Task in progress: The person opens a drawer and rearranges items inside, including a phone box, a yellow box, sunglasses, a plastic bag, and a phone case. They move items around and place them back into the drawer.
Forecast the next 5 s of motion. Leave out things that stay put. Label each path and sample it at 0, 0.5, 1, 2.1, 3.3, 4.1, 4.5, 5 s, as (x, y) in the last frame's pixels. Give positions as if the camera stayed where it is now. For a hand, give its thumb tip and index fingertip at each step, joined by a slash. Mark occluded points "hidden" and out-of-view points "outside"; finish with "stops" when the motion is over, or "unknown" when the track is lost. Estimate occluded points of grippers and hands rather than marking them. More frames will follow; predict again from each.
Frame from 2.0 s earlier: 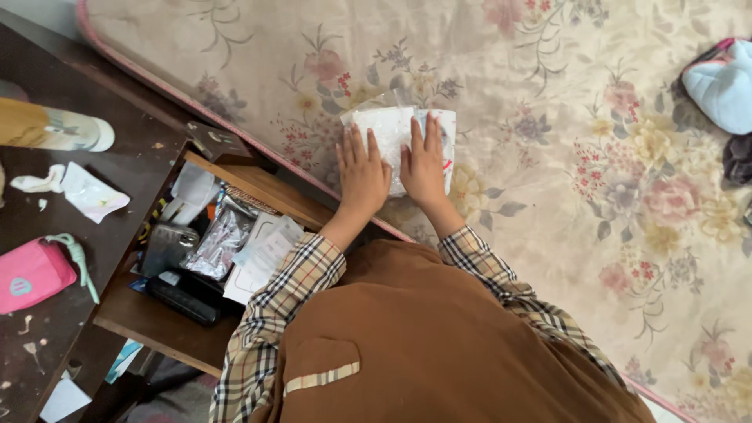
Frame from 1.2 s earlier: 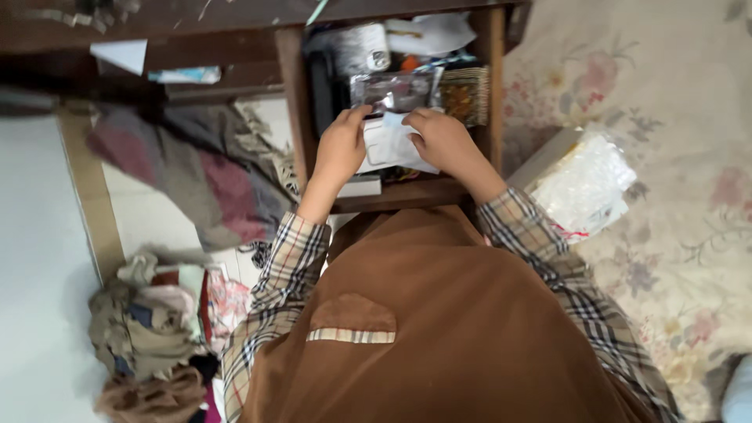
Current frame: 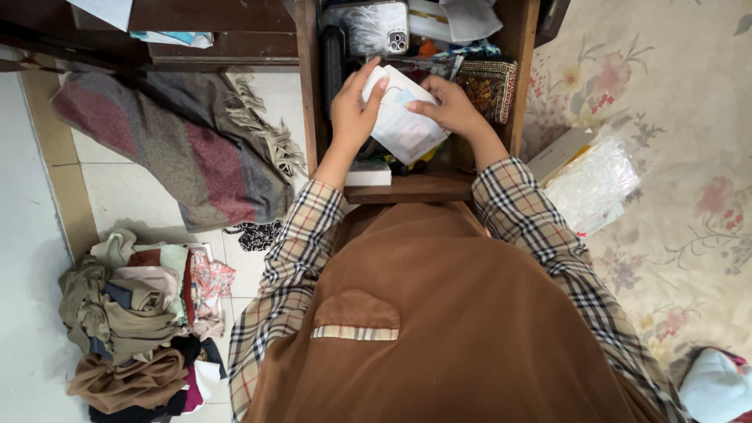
white phone case box: (402, 114) (408, 89) (420, 81) (428, 103) (409, 98) (415, 102) (409, 106) (379, 101)
blue packet with pink round item: (405, 120) (410, 96) (383, 96) (375, 87) (363, 77) (379, 60) stops
left hand: (383, 81)/(374, 59) (428, 117)/(383, 71) (389, 86)/(406, 92) (351, 72)/(361, 68) (352, 94)/(337, 58) (391, 118)/(408, 71) (399, 139)/(413, 90) (341, 76)/(379, 64)
right hand: (409, 108)/(417, 98) (416, 93)/(423, 89) (417, 83)/(448, 56) (442, 70)/(443, 78) (406, 139)/(434, 71) (390, 153)/(448, 82) (387, 162)/(437, 90) (415, 144)/(421, 113)

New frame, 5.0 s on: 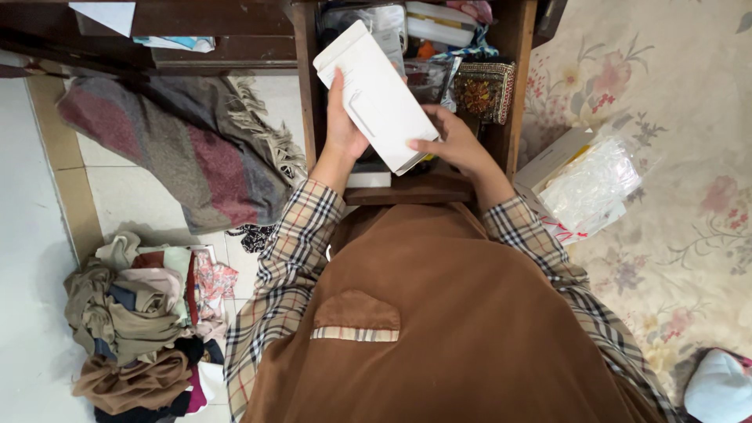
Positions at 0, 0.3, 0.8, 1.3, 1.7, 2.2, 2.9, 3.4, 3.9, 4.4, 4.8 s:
white phone case box: (375, 99) (399, 105) (404, 117) (394, 110) (385, 112) (386, 113) (422, 89) (422, 84) (406, 91) (417, 104) (419, 124)
left hand: (336, 74)/(374, 61) (393, 94)/(330, 52) (415, 152)/(412, 82) (412, 142)/(401, 75) (405, 141)/(398, 79) (409, 145)/(400, 77) (358, 95)/(356, 89) (356, 90)/(354, 91) (334, 87)/(349, 70) (420, 140)/(410, 92) (408, 137)/(417, 109)
right hand: (411, 142)/(417, 111) (443, 135)/(440, 103) (451, 90)/(446, 79) (451, 99)/(455, 89) (438, 103)/(442, 98) (433, 111)/(431, 109) (481, 79)/(475, 85) (480, 77)/(482, 79) (446, 116)/(446, 100) (432, 120)/(423, 126) (441, 108)/(443, 100)

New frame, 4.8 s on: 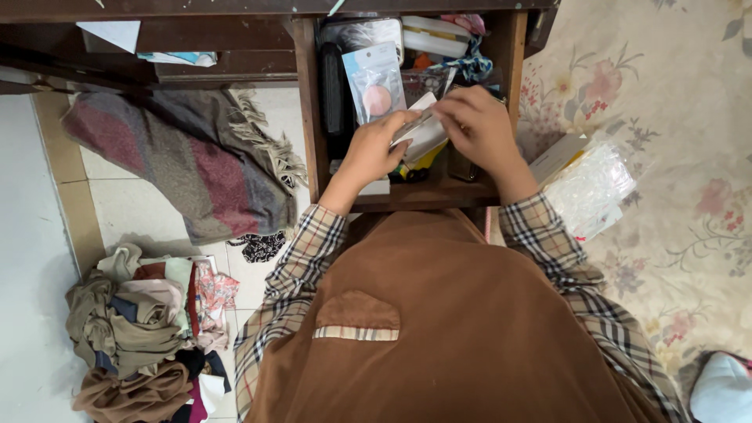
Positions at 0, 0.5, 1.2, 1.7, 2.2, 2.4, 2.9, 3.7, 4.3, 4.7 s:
white phone case box: (418, 129) (424, 139) (425, 141) (428, 138) (407, 121) (403, 110) (376, 113) (371, 118) stops
clear phone case with white ring: hidden hidden (428, 99) (445, 65) (488, 63) (533, 57) (467, 93) (376, 123) stops
floral phone case in plastic bag: (427, 83) (427, 83) (427, 83) (427, 83) (427, 83) (427, 83) (427, 83) (423, 99) (442, 86) (457, 81)
left hand: (408, 143)/(417, 115) (409, 149)/(418, 127) (424, 142)/(417, 109) (426, 134)/(411, 101) (428, 148)/(399, 87) (423, 141)/(381, 83) (397, 107)/(373, 87) (373, 129)/(337, 84) (368, 123)/(333, 83) (367, 116)/(331, 80)
right hand: (440, 114)/(441, 106) (438, 138)/(441, 123) (454, 86)/(460, 78) (494, 40)/(493, 36) (543, 58)/(552, 51) (603, 53)/(601, 50) (518, 85)/(526, 76) (429, 119)/(437, 80) (470, 95)/(481, 89) (490, 94)/(497, 89)

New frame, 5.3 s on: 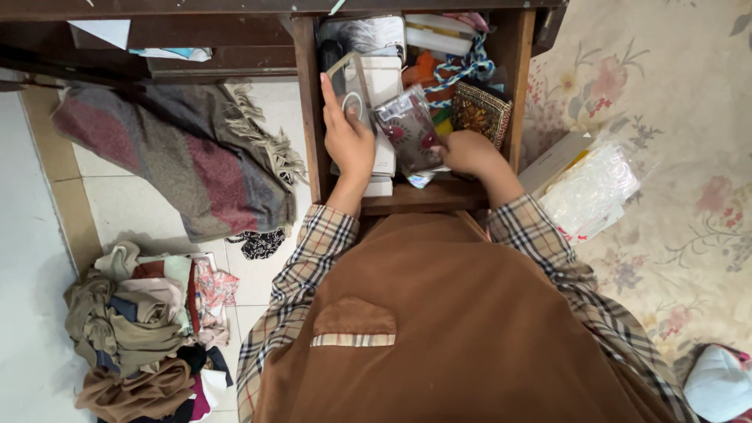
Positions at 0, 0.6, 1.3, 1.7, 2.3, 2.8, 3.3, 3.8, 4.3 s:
clear phone case with white ring: (351, 100) (370, 104) (379, 112) (390, 121) (375, 111) (342, 85) (343, 83) hidden hidden
iridescent silver-blue phone case: (365, 34) (365, 34) (408, 33) (400, 101) (404, 112) (385, 102) (384, 105) stops
pink cartoon phone case: hidden hidden hidden hidden (436, 72) (463, 68) (462, 75) (431, 94) (421, 95)
left hand: (350, 111)/(319, 77) (362, 104)/(325, 73) (374, 112)/(357, 70) (372, 99)/(395, 102) (395, 103)/(399, 100) (371, 95)/(378, 93) (374, 96)/(379, 95) (390, 101)/(394, 108) (389, 100)/(398, 97)
right hand: (432, 149)/(442, 147) (415, 46)/(424, 47) (453, 46)/(455, 35) (437, 151)/(429, 141) (439, 94)/(436, 85) (479, 72)/(481, 55) (486, 73)/(480, 59) (458, 84)/(449, 73) (441, 85)/(434, 75)

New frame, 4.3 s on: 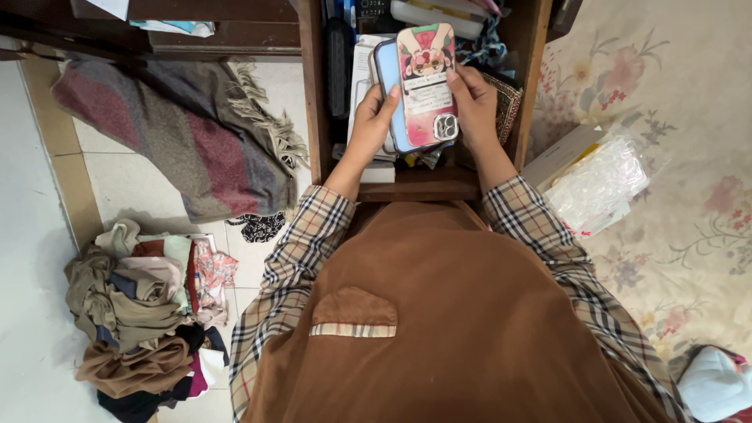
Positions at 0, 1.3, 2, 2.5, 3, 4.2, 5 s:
white phone case box: (367, 89) (367, 89) (367, 89) (367, 89) (367, 89) (375, 74) (408, 74)
floral phone case in plastic bag: (427, 114) (427, 114) (436, 85) (416, 100) (398, 106) (463, 88) (479, 80)
iridescent silver-blue phone case: (395, 96) (376, 97) (366, 100) hidden hidden hidden hidden
pink cartoon phone case: (429, 86) (383, 95) (371, 101) (376, 101) hidden hidden hidden
left hand: (396, 89)/(405, 87) (380, 82)/(360, 67) (380, 86)/(360, 72) (380, 90)/(376, 75) (395, 92)/(383, 79) (372, 109)/(354, 76) (399, 110)/(388, 91)
right hand: (450, 76)/(443, 65) (427, 98)/(458, 72) (436, 82)/(451, 70) (432, 87)/(428, 82) (406, 105)/(419, 73) (462, 82)/(477, 62) (468, 74)/(484, 55)

